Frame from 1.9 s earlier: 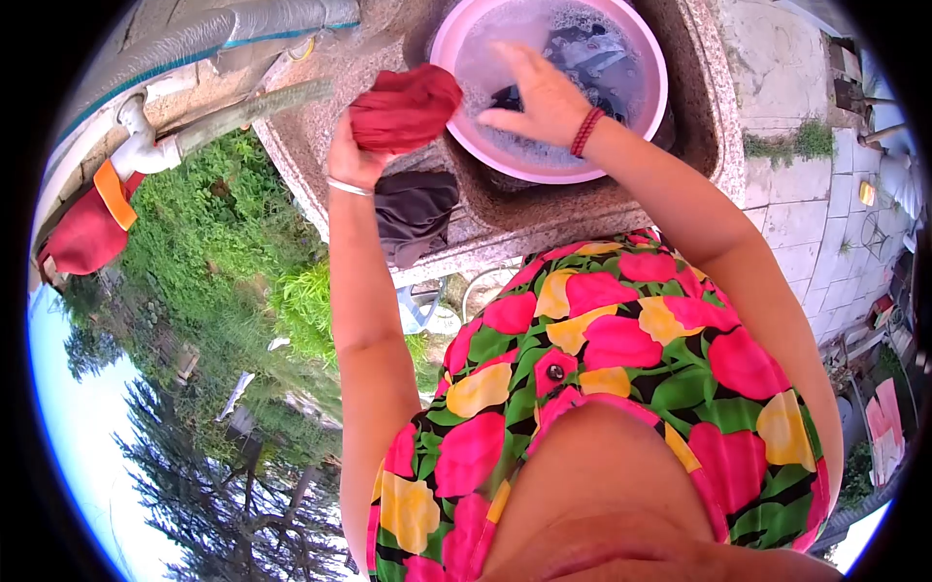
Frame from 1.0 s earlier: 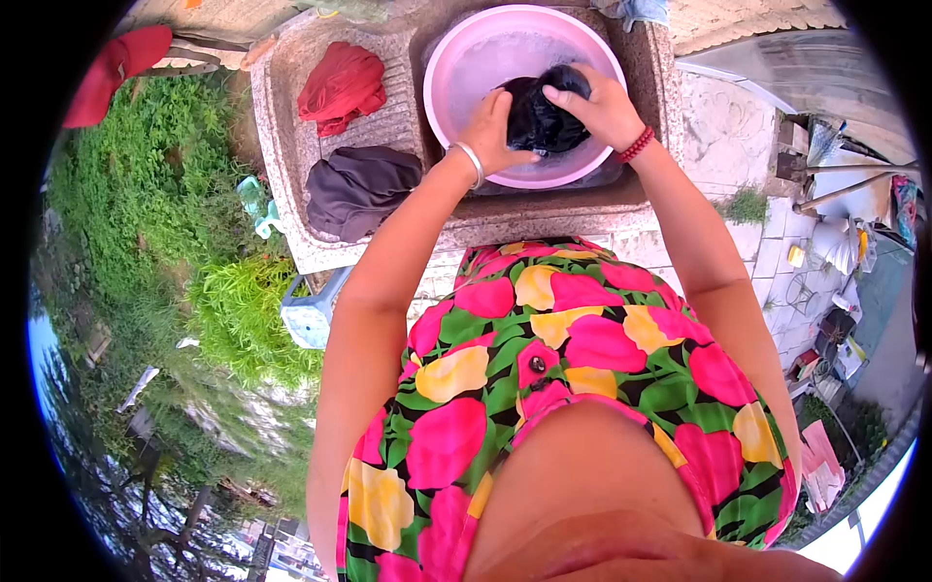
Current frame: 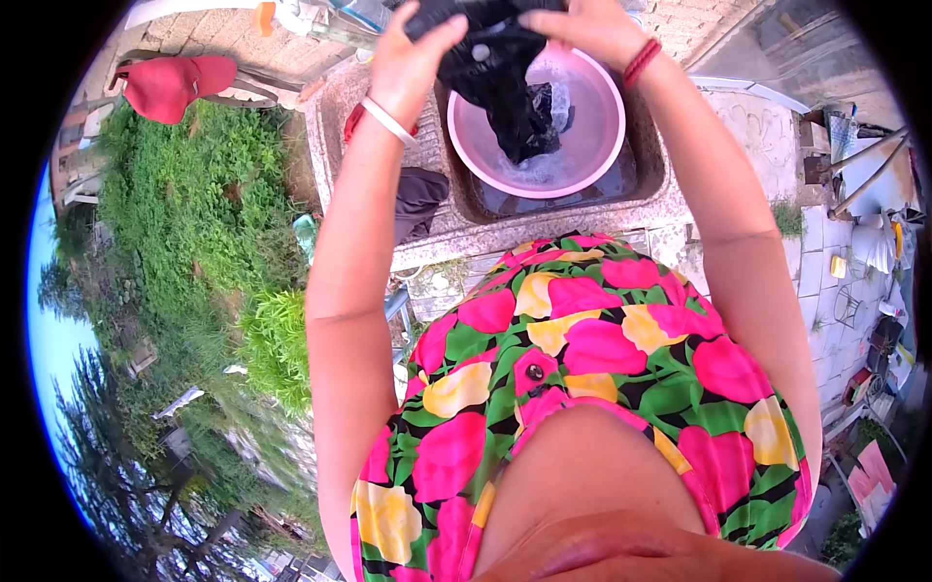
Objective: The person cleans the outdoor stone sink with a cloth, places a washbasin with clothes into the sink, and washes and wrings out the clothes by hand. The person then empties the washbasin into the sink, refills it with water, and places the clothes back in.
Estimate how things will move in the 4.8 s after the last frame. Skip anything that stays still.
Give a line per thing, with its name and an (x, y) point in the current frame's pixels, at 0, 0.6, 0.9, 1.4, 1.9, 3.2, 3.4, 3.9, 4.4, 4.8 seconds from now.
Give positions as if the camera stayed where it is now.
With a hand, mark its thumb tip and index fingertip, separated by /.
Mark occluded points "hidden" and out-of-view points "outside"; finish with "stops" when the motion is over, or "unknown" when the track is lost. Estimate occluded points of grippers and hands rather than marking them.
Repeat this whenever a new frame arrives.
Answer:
black garment: (495, 65) (519, 110) (527, 102) (539, 91) (536, 107) (565, 1) outside (565, 39) (544, 120) (485, 103)
left hand: (462, 26)/(447, 6) (483, 107)/(476, 91) unknown
right hand: (527, 13)/(527, 8) (584, 48)/(588, 57) unknown

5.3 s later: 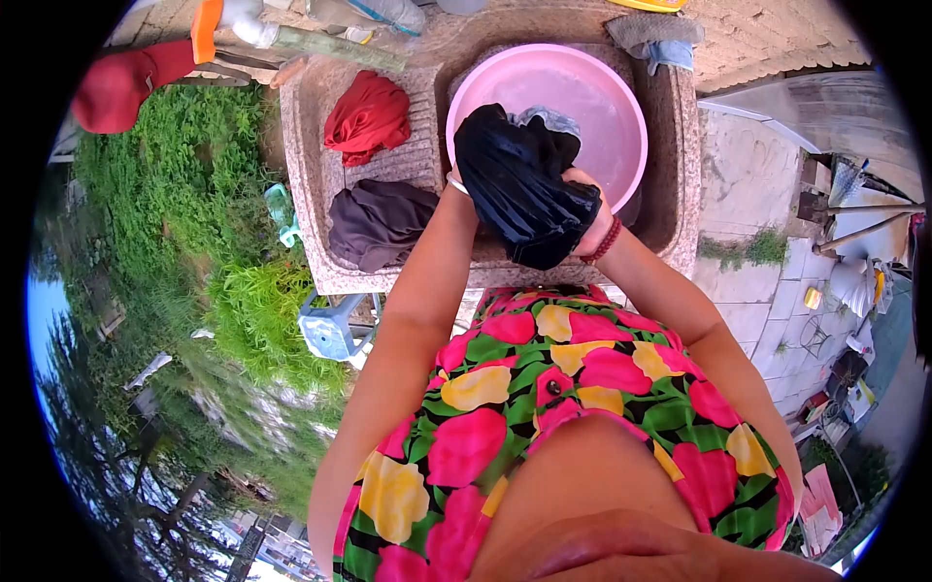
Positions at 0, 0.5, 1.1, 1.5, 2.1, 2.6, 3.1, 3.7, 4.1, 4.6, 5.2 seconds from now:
black garment: (524, 183) (517, 169) (521, 185) (543, 180) (536, 180) (527, 219) (487, 174) (334, 188) (334, 196) (351, 215) (347, 215)
gray-purple garment: (380, 223) (380, 223) (380, 223) (380, 223) (380, 223) (380, 223) (380, 223) (379, 231) (398, 214) (560, 148) (555, 138)
left hand: (524, 152)/(519, 136) (523, 139)/(530, 132) (510, 133)/(517, 126) (524, 134)/(533, 121) (516, 128)/(544, 127) (517, 125)/(523, 108) (478, 108)/(507, 124) (291, 187)/(308, 171) (308, 211)/(335, 213) (326, 243)/(336, 239) (364, 282)/(363, 286)
right hand: (561, 172)/(522, 179) (548, 198)/(539, 191) (538, 201)/(526, 193) (581, 177)/(548, 172) (599, 159)/(607, 154) (530, 170)/(541, 155) (483, 126)/(489, 118) (395, 270)/(363, 228) (409, 223)/(419, 194) (551, 168)/(583, 136) (545, 187)/(551, 172)

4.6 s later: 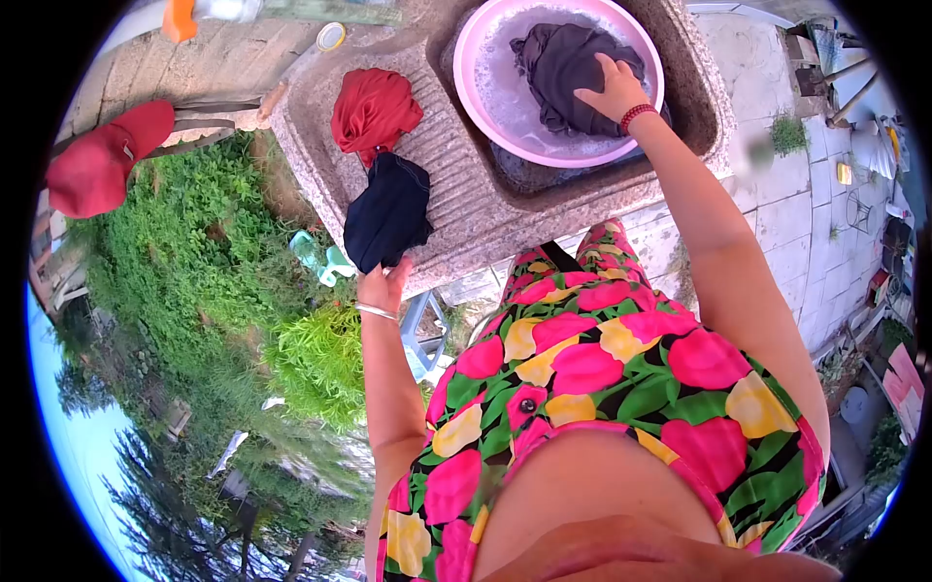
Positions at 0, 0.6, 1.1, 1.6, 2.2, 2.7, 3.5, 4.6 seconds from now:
gray-purple garment: (575, 77) (562, 75) (548, 67) (549, 77) (559, 74) (552, 72) (568, 49) (562, 73)
left hand: (371, 249)/(379, 243) (426, 272)/(427, 277) (577, 96)/(565, 79) (521, 91)/(546, 99) (533, 69)/(547, 68) (539, 122)/(531, 104) (491, 32)/(471, 42) (559, 163)/(540, 132)
right hand: (577, 95)/(593, 56) (572, 126)/(572, 111) (586, 92)/(595, 54) (556, 96)/(558, 92) (561, 53)/(573, 35) (564, 112)/(550, 84) (639, 37)/(620, 20) (577, 121)/(575, 113)

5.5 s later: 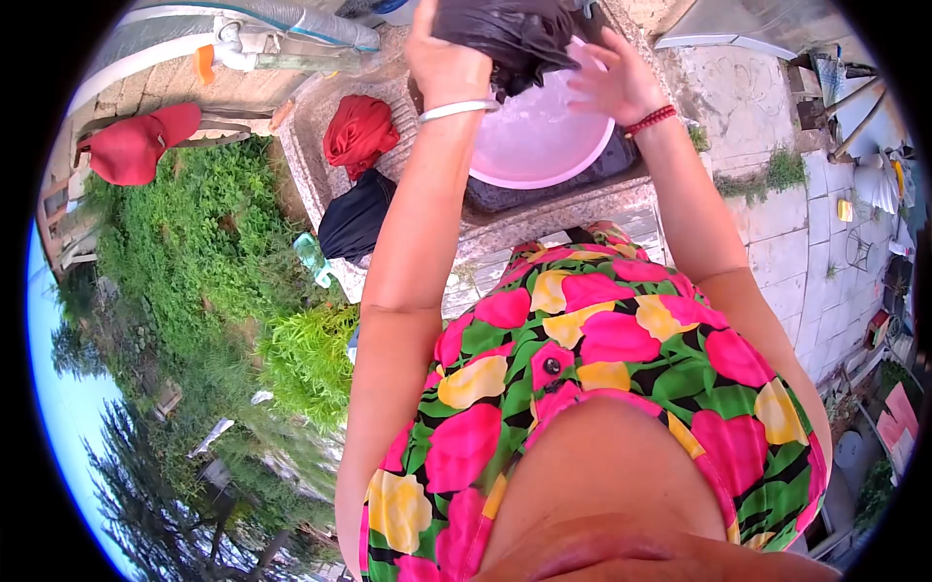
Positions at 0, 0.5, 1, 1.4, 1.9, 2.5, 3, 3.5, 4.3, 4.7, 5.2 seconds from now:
black garment: (354, 217) (354, 217) (354, 217) (354, 217) (354, 217) (354, 217) (357, 219) (373, 163) (530, 139) (537, 130) (526, 113)
gray-purple garment: (505, 36) (514, 112) (493, 115) (499, 131) (442, 130) (367, 127) (344, 171) stops
left hand: (470, 7)/outside (479, 109)/(483, 98) (446, 98)/(471, 93) (453, 118)/(471, 123) (377, 131)/(391, 123) (304, 164)/(307, 155) (357, 244)/(332, 229) (377, 203)/(315, 170) (528, 143)/(521, 123) (516, 111)/(506, 109) (524, 132)/(505, 117)
right hand: (606, 32)/(579, 46) (535, 70)/(518, 73) (453, 95)/(461, 92) (463, 108)/(472, 114) (444, 97)/(443, 115) (348, 117)/(345, 133) (375, 206)/(401, 222) (407, 121)/(457, 147) (541, 121)/(538, 104) (526, 76)/(540, 70) (513, 101)/(526, 73)

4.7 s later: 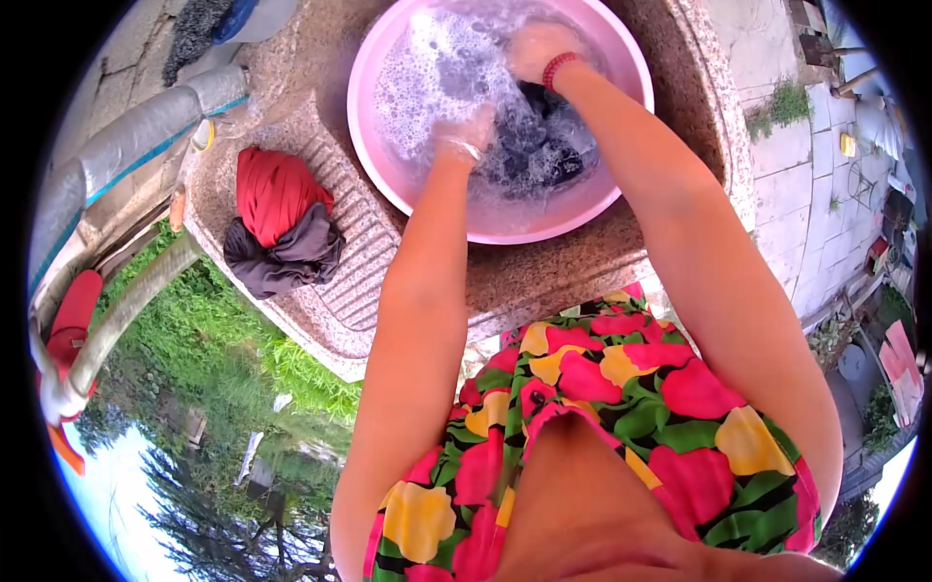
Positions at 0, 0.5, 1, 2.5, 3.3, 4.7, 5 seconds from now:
black garment: (527, 134) (511, 121) (530, 129) (479, 100) (484, 110) (484, 227) (490, 291)
left hand: (491, 108)/(473, 99) (511, 144)/(478, 122) (488, 92)/(478, 93) (523, 155)/(491, 107) (512, 143)/(487, 112) (516, 225)/(518, 191) (420, 241)/(444, 223)
right hand: (502, 58)/(521, 41) (490, 114)/(505, 61) (474, 54)/(496, 37) (528, 137)/(521, 112) (547, 118)/(535, 78) (544, 280)/(538, 199) (547, 287)/(610, 274)

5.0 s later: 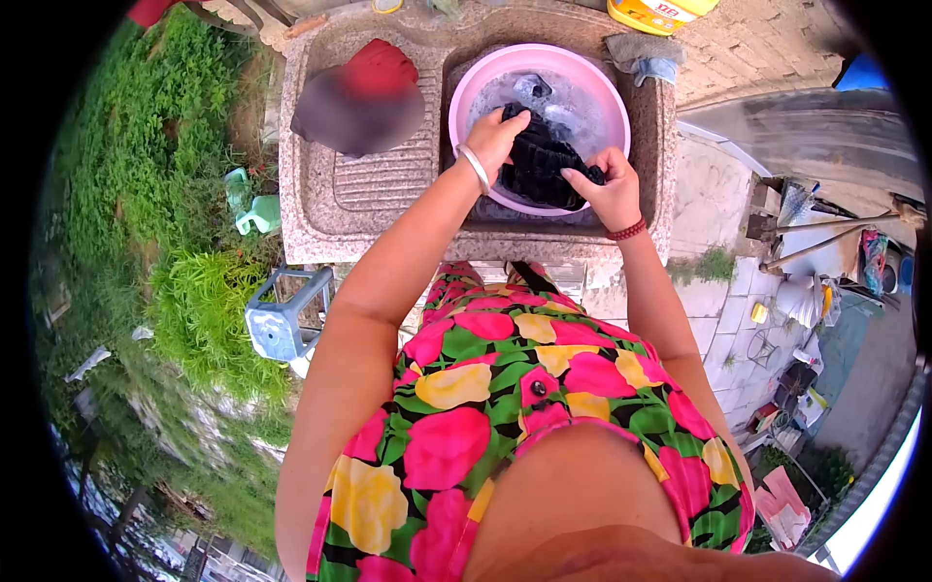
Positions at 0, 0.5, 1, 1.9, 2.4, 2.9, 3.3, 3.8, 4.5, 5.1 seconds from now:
black garment: (542, 157) (535, 157) (534, 148) (638, 96) (585, 96) (583, 142) (601, 165) (559, 109) (585, 107) (599, 101)
left hand: (527, 114)/(533, 122) (574, 83)/(576, 103) (525, 154)/(492, 110) (601, 33)/(596, 18) (599, 52)/(570, 1) (581, 186)/(570, 166) (530, 68)/(606, 111) (591, 87)/(573, 85) (574, 71)/(577, 72) (583, 107)/(583, 115)
right hand: (567, 173)/(603, 175) (537, 165)/(558, 93) (550, 133)/(564, 114) (746, 144)/(739, 136) (628, 130)/(552, 162) (604, 108)/(566, 110) (648, 137)/(588, 127) (542, 143)/(558, 132) (649, 118)/(638, 122) (558, 163)/(551, 146)

